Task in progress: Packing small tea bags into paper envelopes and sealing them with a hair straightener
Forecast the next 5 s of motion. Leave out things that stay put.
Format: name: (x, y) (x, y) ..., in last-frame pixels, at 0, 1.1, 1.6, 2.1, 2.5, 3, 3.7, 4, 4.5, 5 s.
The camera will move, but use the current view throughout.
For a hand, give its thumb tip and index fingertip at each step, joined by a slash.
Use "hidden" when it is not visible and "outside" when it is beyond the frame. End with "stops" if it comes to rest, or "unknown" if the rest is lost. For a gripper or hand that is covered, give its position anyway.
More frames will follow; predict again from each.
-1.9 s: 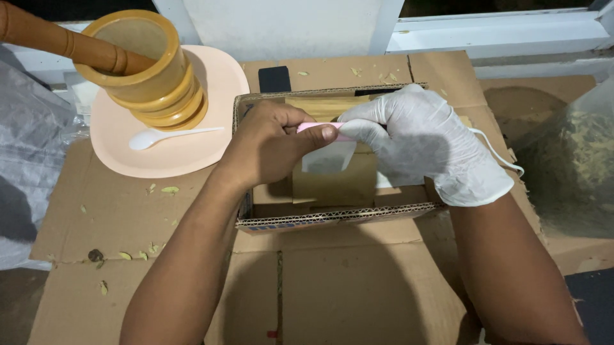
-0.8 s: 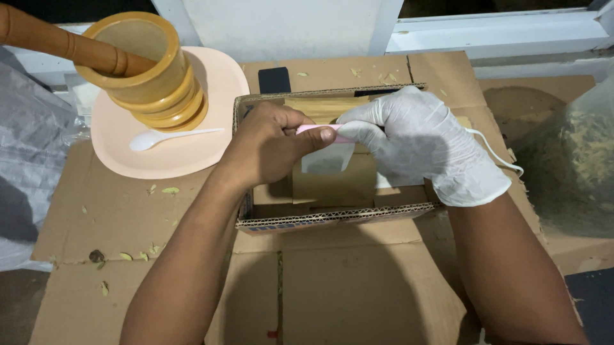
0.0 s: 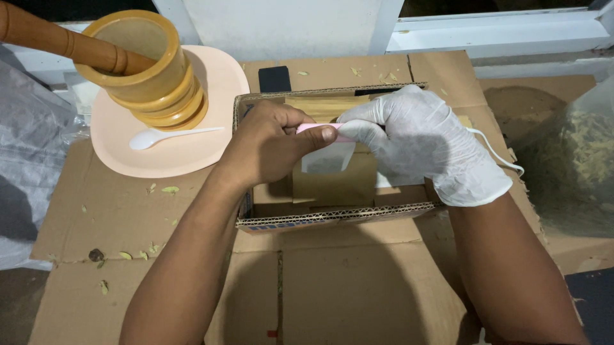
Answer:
pink hair straightener: (336, 129) (336, 130) (337, 131) (336, 130) (337, 130) (334, 132) (334, 153) (334, 151) (354, 138) (437, 134)
white tea bag: (326, 156) (327, 157) (327, 157) (327, 156) (327, 157) (331, 161) (332, 177) (330, 175) (326, 185) (336, 188)
left hand: (328, 135)/(319, 148) (329, 135)/(320, 148) (329, 136)/(318, 148) (328, 135)/(319, 147) (329, 135)/(320, 147) (336, 155)/(325, 146) (312, 175)/(311, 132) (308, 173)/(307, 128) (296, 164)/(299, 141) (399, 143)/(400, 99)
right hand: (341, 124)/(330, 125) (338, 124)/(326, 126) (338, 123)/(324, 125) (338, 125)/(327, 129) (336, 125)/(325, 127) (346, 129)/(334, 134) (346, 148)/(338, 149) (344, 142)/(333, 144) (357, 146)/(356, 118) (423, 146)/(431, 117)

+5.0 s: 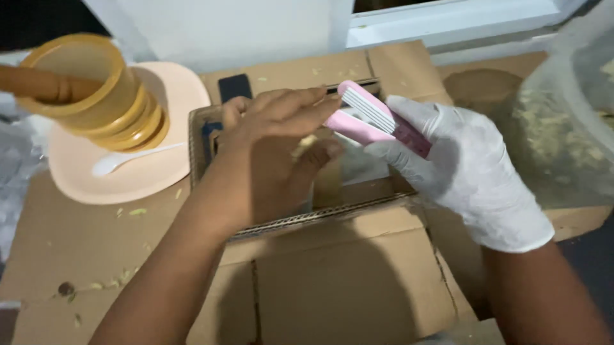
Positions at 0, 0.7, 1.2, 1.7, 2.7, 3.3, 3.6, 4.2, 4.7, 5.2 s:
pink hair straightener: (386, 129) (495, 183) (486, 184) (478, 176) (499, 216) (487, 205) stops
brown paper envelope: hidden (423, 122) (423, 122) (424, 130) (433, 134) (492, 140) (362, 129) (268, 163) (278, 144) (279, 141)
left hand: (341, 145)/(342, 100) (441, 192)/(459, 177) (437, 177)/(433, 174) (441, 178)/(438, 177) (450, 178)/(438, 180) (446, 116)/(453, 131) (304, 112)/(304, 111) (254, 167)/(245, 103) (277, 158)/(276, 125) (271, 131)/(279, 123)
right hand: (369, 144)/(376, 114) (475, 176)/(507, 206) (468, 180)/(488, 158) (471, 173)/(491, 148) (471, 170)/(470, 150) (501, 157)/(489, 119) (409, 141)/(412, 92) (304, 141)/(290, 85) (306, 147)/(292, 74) (309, 164)/(290, 135)

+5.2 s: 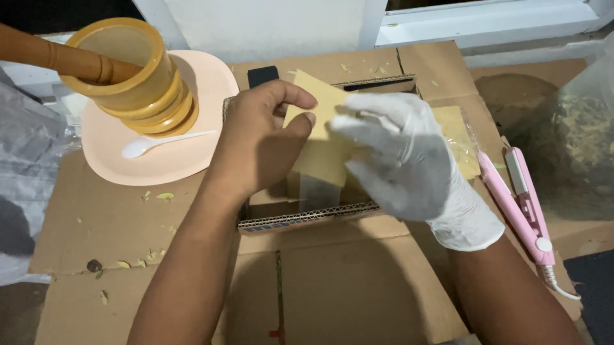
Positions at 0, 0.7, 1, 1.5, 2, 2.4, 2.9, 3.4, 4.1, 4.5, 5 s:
brown paper envelope: (320, 127) (335, 122) (299, 111) (316, 137) (312, 139) (318, 139) (311, 126) (312, 128) (311, 134) (310, 134) (307, 137)
left hand: (308, 118)/(315, 111) (375, 168)/(354, 66) (349, 190)/(330, 55) (307, 168)/(324, 112) (305, 166)/(304, 115) (309, 148)/(318, 108) (298, 167)/(309, 89) (308, 175)/(312, 89) (308, 189)/(313, 88) (322, 174)/(307, 95) (312, 173)/(308, 102)
right hand: (348, 152)/(334, 121) (365, 123)/(382, 89) (337, 108)/(335, 73) (323, 132)/(336, 96) (311, 145)/(323, 95) (320, 136)/(337, 74) (314, 142)/(343, 64) (318, 132)/(346, 66) (303, 159)/(333, 67) (308, 157)/(328, 77) (311, 151)/(327, 72)

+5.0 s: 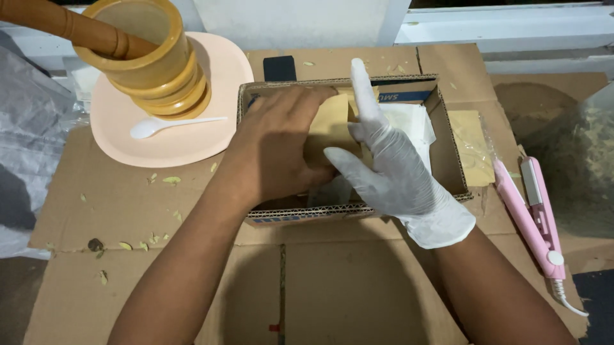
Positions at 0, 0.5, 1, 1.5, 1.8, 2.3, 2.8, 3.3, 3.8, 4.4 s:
left hand: (329, 169)/(332, 95) (328, 163)/(327, 87) (330, 173)/(325, 84) (326, 175)/(321, 90) (326, 175)/(320, 93) (324, 178)/(320, 89) (323, 178)/(318, 87) (326, 178)/(323, 86) (317, 173)/(320, 77) (326, 176)/(318, 87)
right hand: (332, 146)/(358, 65) (334, 142)/(366, 63) (331, 145)/(357, 60) (333, 152)/(341, 92) (334, 145)/(363, 65) (333, 145)/(365, 67) (336, 148)/(370, 63) (332, 153)/(348, 80) (341, 136)/(359, 62) (335, 147)/(344, 79)

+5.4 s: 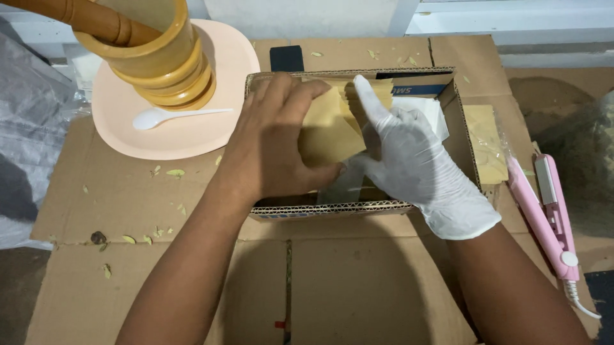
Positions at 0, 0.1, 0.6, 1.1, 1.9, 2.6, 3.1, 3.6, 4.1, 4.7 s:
white tea bag: (343, 184) (346, 182) (364, 142) (377, 85) (379, 93) (377, 92) (376, 93) (374, 99) (369, 99) (362, 103)
right hand: (352, 164)/(361, 80) (372, 159)/(363, 78) (381, 126)/(359, 123) (412, 80)/(408, 59) (420, 83)/(406, 52) (417, 82)/(412, 56) (375, 110)/(391, 72) (361, 123)/(375, 78) (380, 104)/(388, 75) (363, 118)/(375, 86)

